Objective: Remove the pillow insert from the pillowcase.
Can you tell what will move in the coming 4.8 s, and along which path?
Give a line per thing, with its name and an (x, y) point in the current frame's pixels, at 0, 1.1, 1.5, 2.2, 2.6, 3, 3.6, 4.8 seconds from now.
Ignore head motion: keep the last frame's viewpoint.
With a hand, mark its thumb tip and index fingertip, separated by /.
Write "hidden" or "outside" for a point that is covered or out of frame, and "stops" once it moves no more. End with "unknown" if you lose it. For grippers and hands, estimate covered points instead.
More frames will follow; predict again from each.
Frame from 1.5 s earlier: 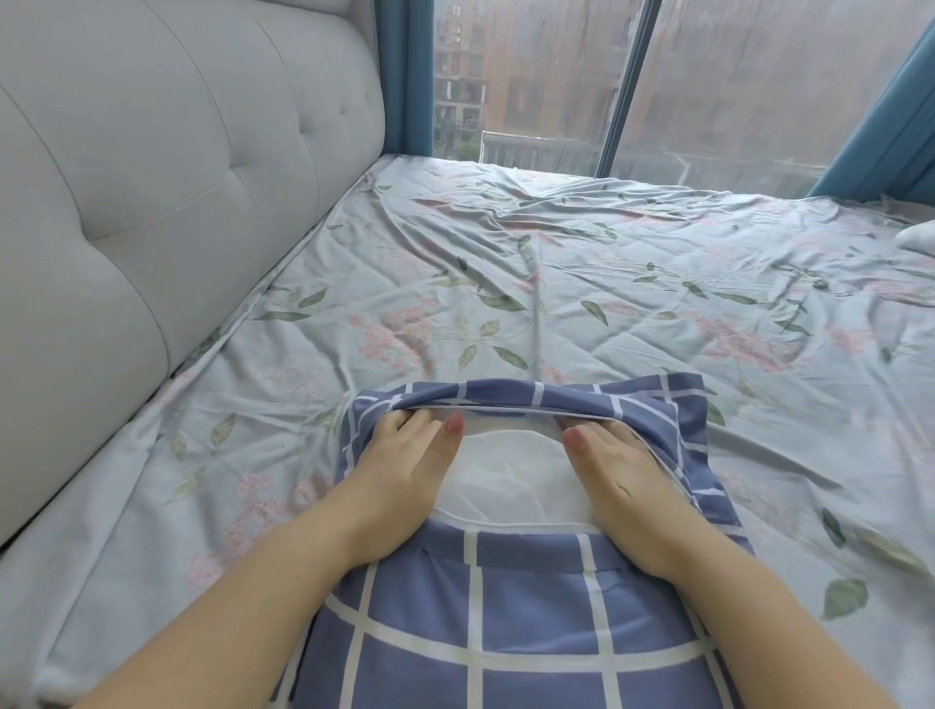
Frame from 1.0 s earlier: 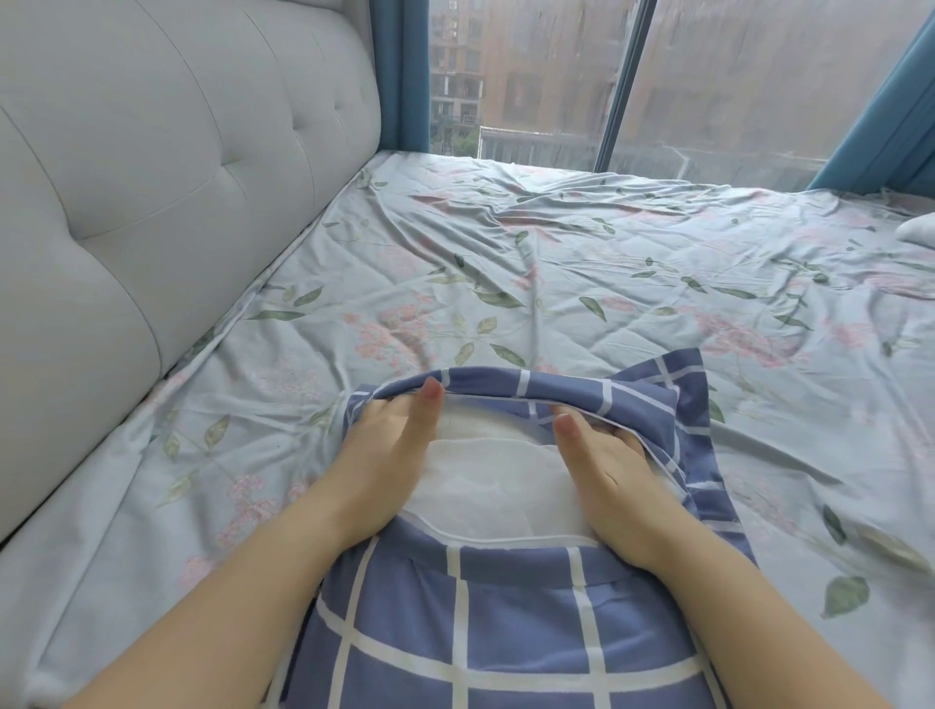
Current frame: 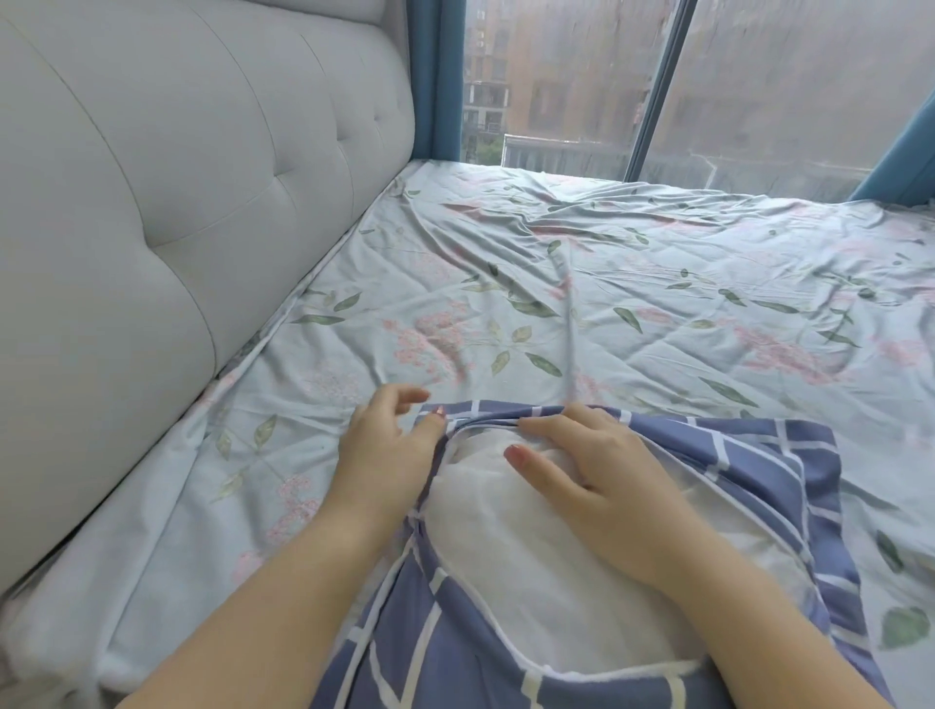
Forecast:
white pillow insert: (548, 585) (532, 599) (533, 598) (566, 589) (559, 586) (569, 592) (544, 530) (528, 509)
blue checked pillowcase: (482, 658) (442, 669) (443, 675) (458, 690) (456, 696) (472, 697) (580, 702) (584, 665)
left hand: (448, 401)/(440, 409) (440, 389)/(480, 398) (430, 386)/(465, 402) (457, 458)/(451, 488) (520, 385)/(549, 390) (554, 441)/(515, 451) (435, 362)/(421, 373) (432, 376)/(426, 404)
right hand: (518, 448)/(506, 426) (498, 483)/(504, 448) (521, 465)/(560, 475) (661, 390)/(640, 465) (649, 382)/(584, 456) (622, 410)/(552, 447) (745, 392)/(647, 426) (720, 385)/(650, 468)

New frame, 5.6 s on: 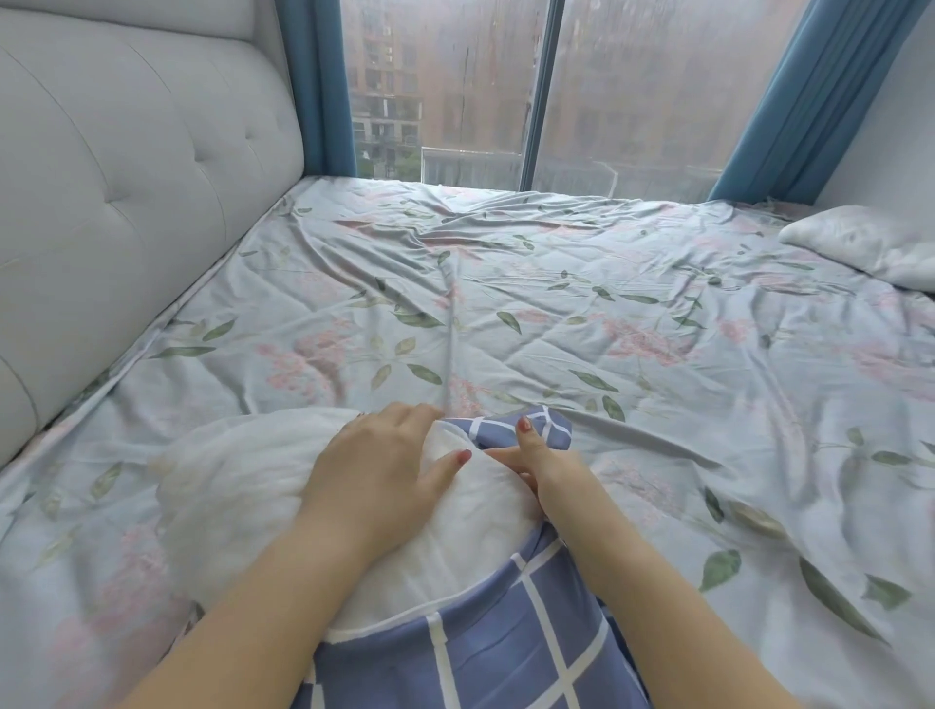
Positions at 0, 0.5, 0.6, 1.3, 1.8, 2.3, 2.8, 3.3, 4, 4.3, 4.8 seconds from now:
white pillow insert: (424, 563) (426, 571) (420, 576) (385, 570) (364, 580) (379, 549) (352, 603) (352, 582) (162, 461) (10, 448) (248, 526)
blue checked pillowcase: (482, 651) (481, 659) (475, 661) (463, 667) (458, 682) (452, 677) outside (467, 708) (336, 649) (340, 597) (533, 466)
left hand: (469, 440)/(446, 412) (471, 477)/(412, 461) (475, 483)/(416, 461) (436, 464)/(394, 499) (418, 463)/(411, 476) (357, 466)/(322, 468) (389, 563)/(388, 427) (373, 468)/(357, 454) (3, 324)/(94, 367) outside/(22, 382) (165, 446)/(190, 468)
right hand: (514, 422)/(466, 460) (513, 414)/(475, 456) (520, 418)/(475, 444) (550, 394)/(492, 399) (551, 385)/(469, 436) (533, 412)/(491, 431) (470, 419)/(429, 443) (523, 408)/(475, 399) (507, 628)/(519, 607) (449, 443)/(506, 487) (392, 415)/(422, 386)

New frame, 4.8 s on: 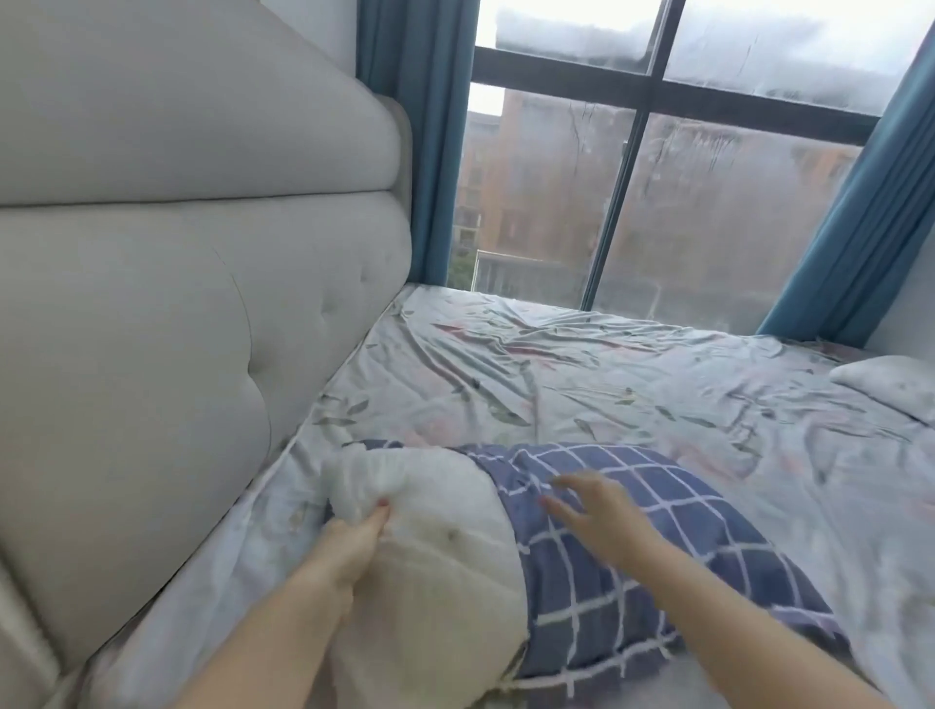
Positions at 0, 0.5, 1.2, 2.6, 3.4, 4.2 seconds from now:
white pillow insert: (431, 563) (451, 632) (448, 648) (425, 546) (429, 542) (430, 527)
left hand: (392, 494)/(386, 514) (481, 572)/(423, 496) (494, 549)/(446, 573) (537, 597)/(512, 568) (519, 536)/(495, 572) (483, 510)/(451, 548)
right hand: (536, 495)/(547, 476) (509, 587)/(516, 536) (514, 590)/(508, 552) (557, 579)/(551, 546) (559, 554)/(562, 584) (583, 538)/(604, 572)

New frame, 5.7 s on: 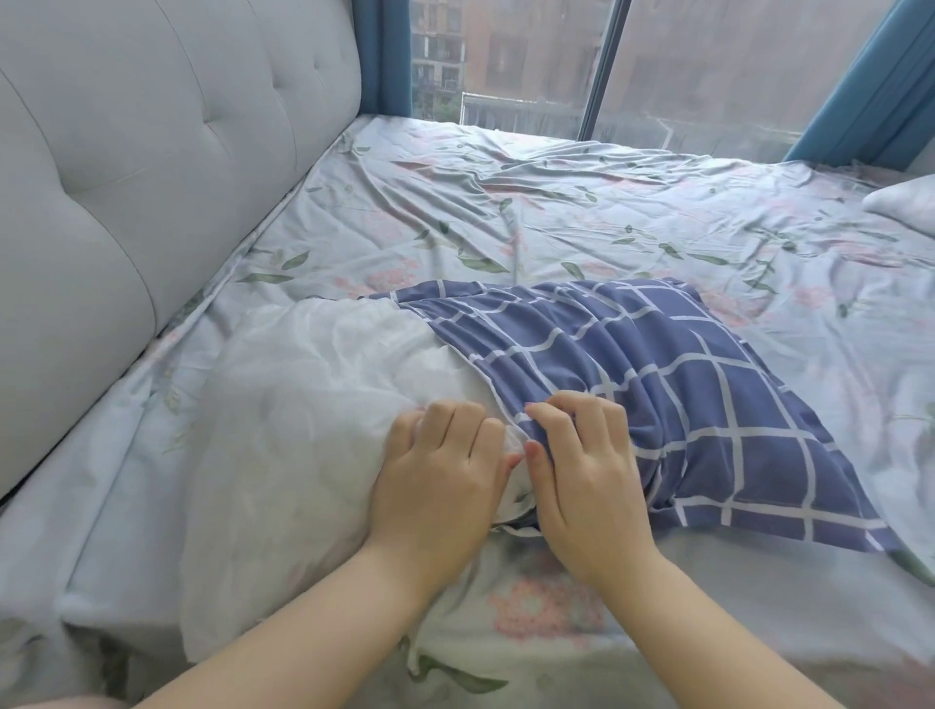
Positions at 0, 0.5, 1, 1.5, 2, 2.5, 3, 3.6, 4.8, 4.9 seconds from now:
white pillow insert: (336, 431) (339, 421) (317, 393) (345, 395) (322, 412) (331, 422) (338, 419) (311, 424) (317, 510) (314, 511)
blue checked pillowcase: (657, 402) (661, 408) (670, 401) (668, 383) (668, 389) (657, 412) (651, 408) (633, 412) (624, 385) (616, 398)
left hand: (505, 435)/(480, 435) (496, 399)/(463, 436) (447, 364)/(419, 404) (370, 334)/(350, 377) (430, 379)/(402, 408) (550, 433)/(525, 410) (544, 386)/(499, 421) (530, 388)/(483, 429) (342, 351)/(318, 423) (328, 342)/(304, 400)
right hand: (542, 430)/(535, 411) (520, 426)/(545, 447) (566, 389)/(588, 436) (616, 382)/(636, 429) (606, 402)/(603, 425) (647, 454)/(657, 424) (673, 417)/(688, 439) (733, 414)/(730, 449) (412, 295)/(433, 328) (414, 310)/(437, 342)

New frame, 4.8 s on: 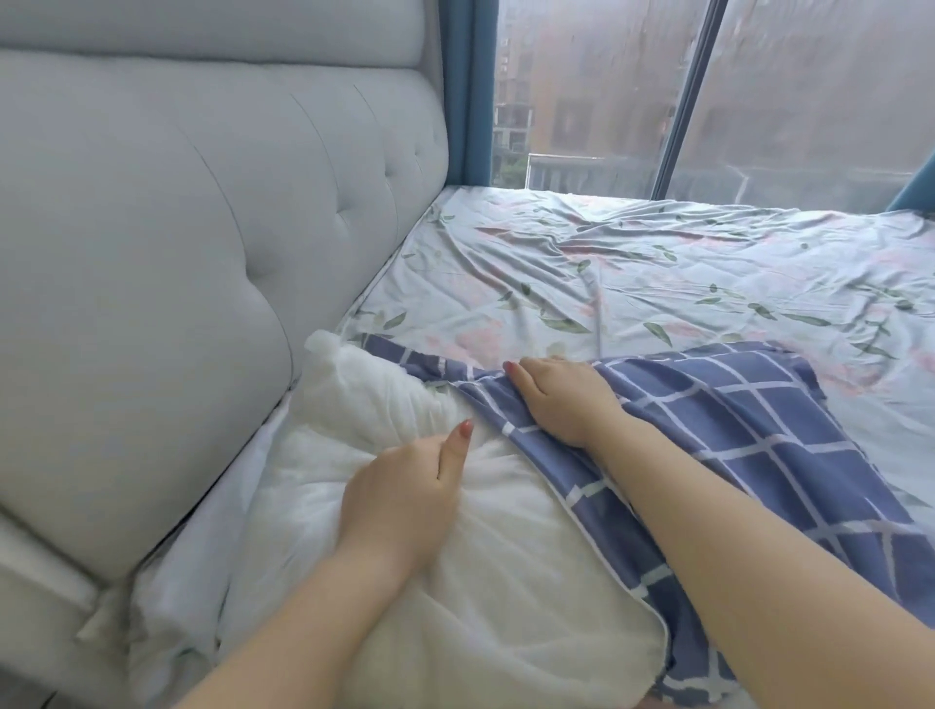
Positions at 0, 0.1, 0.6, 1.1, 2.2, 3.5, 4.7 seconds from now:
white pillow insert: (438, 563) (436, 564) (438, 565) (445, 556) (411, 533) (429, 531) (449, 544)
blue checked pillowcase: (730, 460) (722, 473) (733, 478) (719, 514) (807, 522) (793, 515) (798, 526)
left hand: (463, 417)/(438, 481) (452, 408)/(426, 459) (482, 397)/(438, 418) (431, 371)/(386, 417) (622, 512)/(558, 483) (536, 433)/(502, 465) (673, 558)/(616, 590)
right hand: (514, 362)/(530, 393) (514, 376)/(534, 405) (537, 370)/(558, 401) (611, 354)/(628, 392) (697, 515)/(695, 481) (772, 482)/(799, 536) (722, 569)/(751, 576)

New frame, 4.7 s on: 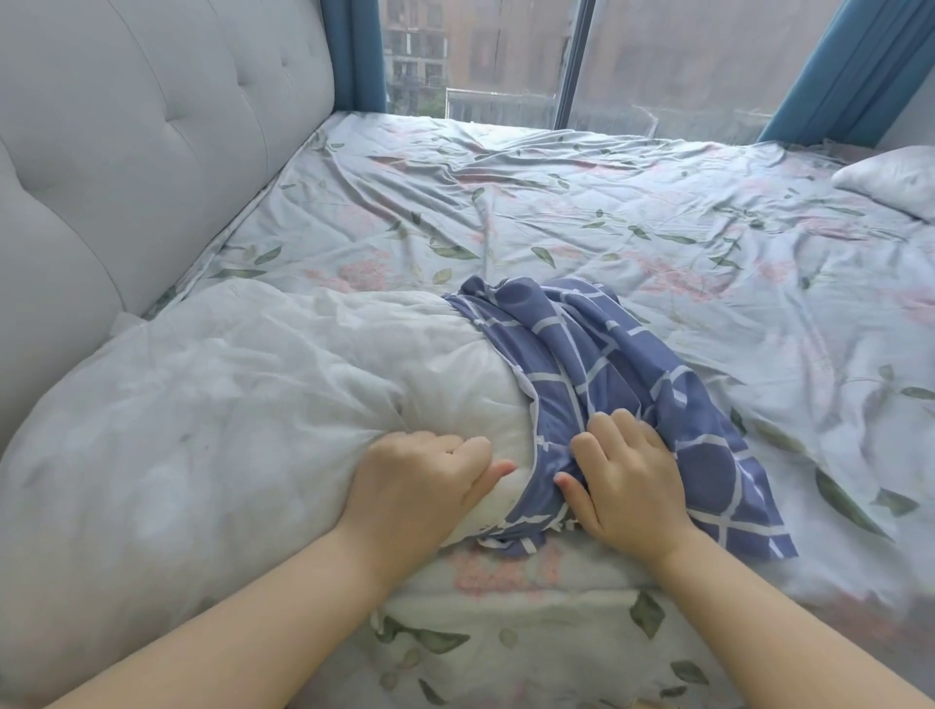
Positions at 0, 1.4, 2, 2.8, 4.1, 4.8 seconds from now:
white pillow insert: (278, 453) (292, 404) (362, 432) (367, 461) (415, 474) (423, 466)
blue checked pillowcase: (621, 402) (620, 394) (670, 376) (685, 383) (599, 338) (656, 358)
left hand: (503, 440)/(455, 476) (344, 349)/(283, 406) (321, 383)/(297, 424) (459, 319)/(445, 292) (413, 365)/(370, 418) (454, 485)/(450, 390)
right hand: (558, 448)/(587, 452) (663, 380)/(666, 409) (733, 337)/(711, 402) (556, 342)/(547, 344) (715, 329)/(731, 384) (708, 338)/(640, 355)

